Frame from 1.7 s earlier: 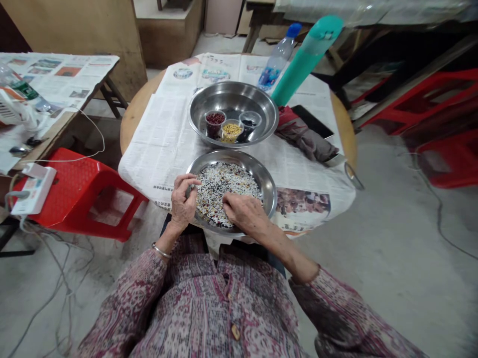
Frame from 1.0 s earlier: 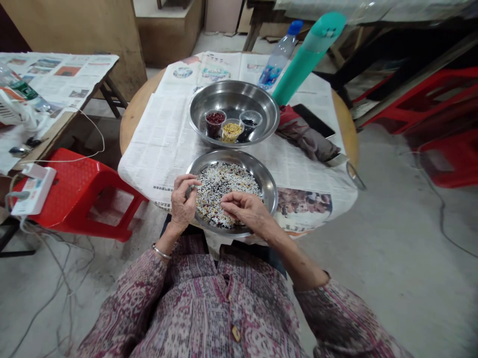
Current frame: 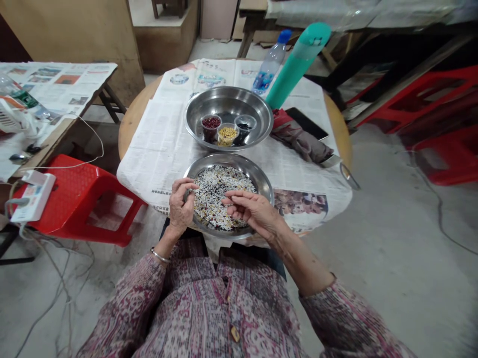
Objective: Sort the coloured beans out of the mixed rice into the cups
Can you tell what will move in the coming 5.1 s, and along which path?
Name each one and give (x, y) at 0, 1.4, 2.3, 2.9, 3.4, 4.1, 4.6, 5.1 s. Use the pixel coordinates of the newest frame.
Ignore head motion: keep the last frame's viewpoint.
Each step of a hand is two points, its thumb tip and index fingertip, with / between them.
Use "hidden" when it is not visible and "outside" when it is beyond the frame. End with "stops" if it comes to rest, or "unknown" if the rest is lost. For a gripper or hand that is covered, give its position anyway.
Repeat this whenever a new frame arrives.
small black bean: (226, 195) (219, 178) (224, 171) hidden hidden hidden hidden hidden
left hand: (192, 191)/(198, 189) (191, 194)/(198, 191) (190, 194)/(198, 191) (190, 192)/(197, 191) (190, 193)/(197, 191) (199, 193)/(201, 188) (228, 211)/(228, 217) (229, 193)/(230, 196)
right hand: (228, 198)/(225, 196) (218, 179)/(221, 180) (223, 170)/(227, 173) (226, 107)/(234, 114) (240, 136)/(238, 140) (241, 201)/(238, 200) (246, 199)/(241, 199) (249, 198)/(243, 198)

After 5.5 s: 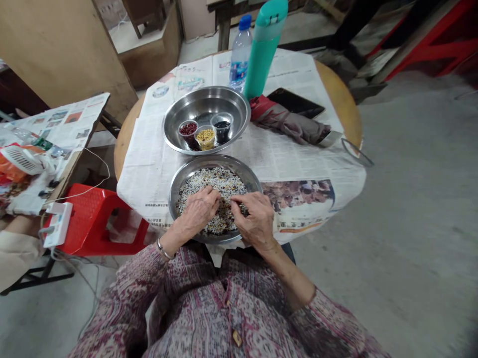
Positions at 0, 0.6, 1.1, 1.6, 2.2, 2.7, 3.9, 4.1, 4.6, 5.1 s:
left hand: (217, 200)/(219, 204) (200, 183)/(206, 181) (200, 188)/(206, 185) (205, 188)/(207, 189) (219, 216)/(224, 219) (222, 236)/(223, 236) (204, 201)/(212, 191) (203, 204)/(215, 190) (211, 200)/(215, 189) (202, 191)/(208, 188)

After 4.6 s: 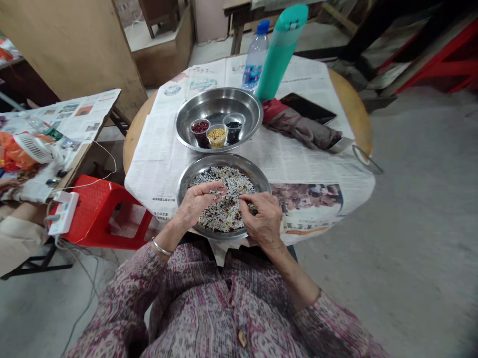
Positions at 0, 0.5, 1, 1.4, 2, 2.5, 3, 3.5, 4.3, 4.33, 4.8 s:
left hand: (220, 196)/(225, 186) (212, 186)/(218, 184) (205, 185)/(207, 187) (203, 184)/(205, 185) (204, 196)/(207, 186) stops
right hand: (243, 199)/(238, 200) (242, 199)/(238, 200) (227, 207)/(226, 205) (220, 217)/(219, 214) (234, 206)/(235, 204) (233, 203)/(231, 200) (228, 197)/(223, 195) (225, 200)/(225, 204) (227, 200)/(225, 202) (227, 200)/(225, 201) (223, 201)/(223, 204)

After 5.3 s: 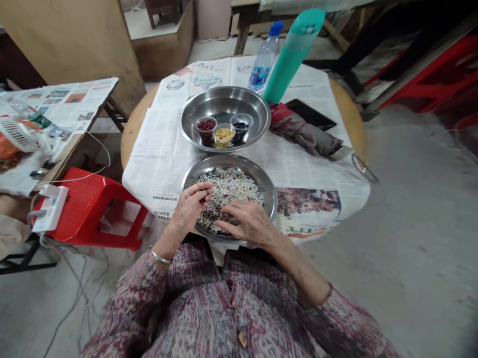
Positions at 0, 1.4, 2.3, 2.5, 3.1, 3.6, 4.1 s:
left hand: (210, 192)/(213, 186) (211, 193)/(212, 188) (208, 193)/(209, 189) (207, 193)/(209, 188) (202, 186)/(210, 183) (206, 191)/(211, 183) (216, 194)/(222, 190)
right hand: (215, 221)/(222, 218) (223, 214)/(222, 219) (227, 202)/(220, 196) (226, 202)/(222, 204) (230, 201)/(223, 200) (233, 201)/(225, 197) (232, 202)/(226, 201)

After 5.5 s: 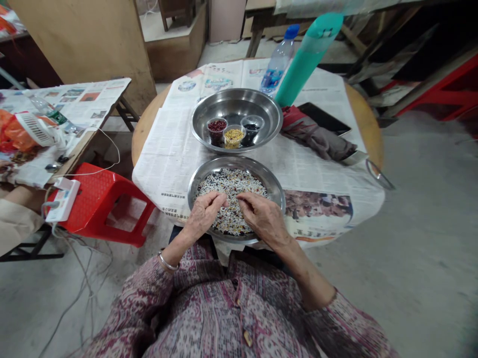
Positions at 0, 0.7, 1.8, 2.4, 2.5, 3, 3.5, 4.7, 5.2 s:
left hand: (225, 195)/(226, 209) (232, 210)/(235, 208) (223, 201)/(232, 202) (221, 197)/(221, 200) (219, 201)/(224, 202) (220, 203)/(225, 205) (220, 201)/(224, 204) (230, 200)/(233, 196) (229, 201)/(233, 199)
right hand: (241, 201)/(234, 199) (239, 203)/(232, 202) (238, 203)/(231, 202) (240, 201)/(234, 201) (242, 199)/(236, 199) (242, 200)/(235, 200) (243, 200)/(236, 200) (236, 204)/(226, 203) (233, 205)/(226, 210)

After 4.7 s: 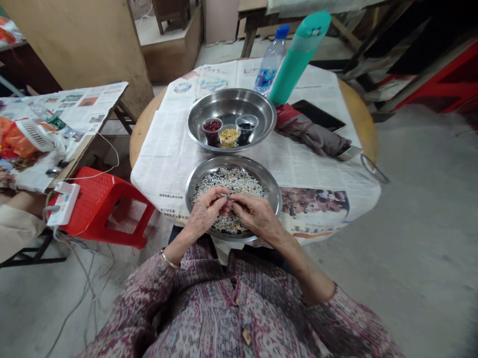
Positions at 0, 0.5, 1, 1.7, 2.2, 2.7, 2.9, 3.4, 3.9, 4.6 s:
small red bean: (228, 198) (229, 198) (230, 200) (230, 201) (230, 200) (232, 194) (229, 185) hidden hidden hidden
left hand: (227, 199)/(229, 195) (225, 200)/(229, 198) (227, 202)/(231, 199) (227, 202)/(231, 200) (229, 201)/(231, 199) (220, 204)/(223, 207) (219, 206)/(221, 209) (221, 207)/(223, 210) (221, 209)/(224, 210) (221, 191)/(230, 193)
right hand: (232, 203)/(223, 202) (230, 204)/(223, 209) (230, 203)/(224, 202) (230, 205)/(225, 204) (228, 202)/(225, 204) (229, 194)/(231, 197) (226, 185)/(228, 188) (213, 115)/(209, 116) (228, 168)/(222, 168) (248, 199)/(238, 196)

